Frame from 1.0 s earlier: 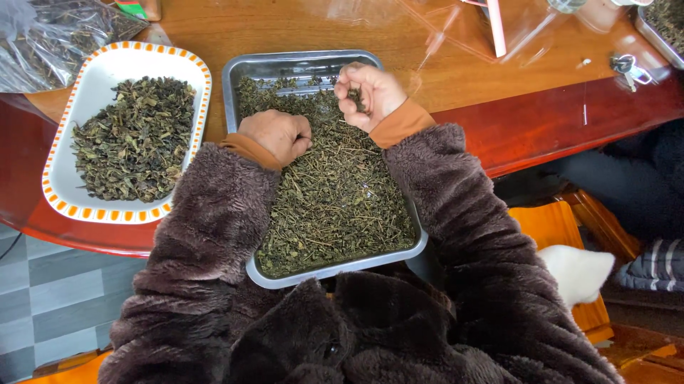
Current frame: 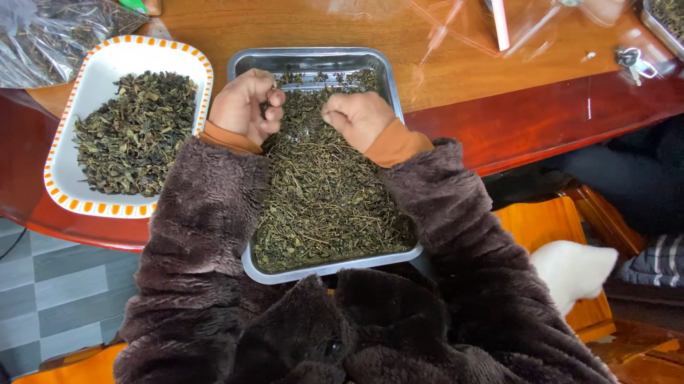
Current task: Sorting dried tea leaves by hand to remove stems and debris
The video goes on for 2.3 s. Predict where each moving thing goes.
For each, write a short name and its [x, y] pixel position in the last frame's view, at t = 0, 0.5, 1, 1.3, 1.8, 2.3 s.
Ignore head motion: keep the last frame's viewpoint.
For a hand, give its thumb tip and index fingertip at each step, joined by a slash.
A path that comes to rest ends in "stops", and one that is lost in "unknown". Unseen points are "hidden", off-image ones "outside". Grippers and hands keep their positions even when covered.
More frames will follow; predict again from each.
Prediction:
left hand: [270, 89]/[265, 83] [289, 99]/[290, 99] [281, 90]/[279, 94] [278, 85]/[272, 86] [283, 95]/[295, 85] [292, 92]/[302, 91]
right hand: [327, 115]/[323, 119] [342, 123]/[337, 134] [358, 144]/[361, 157] [360, 97]/[345, 102] [323, 137]/[310, 125] [335, 110]/[336, 115]

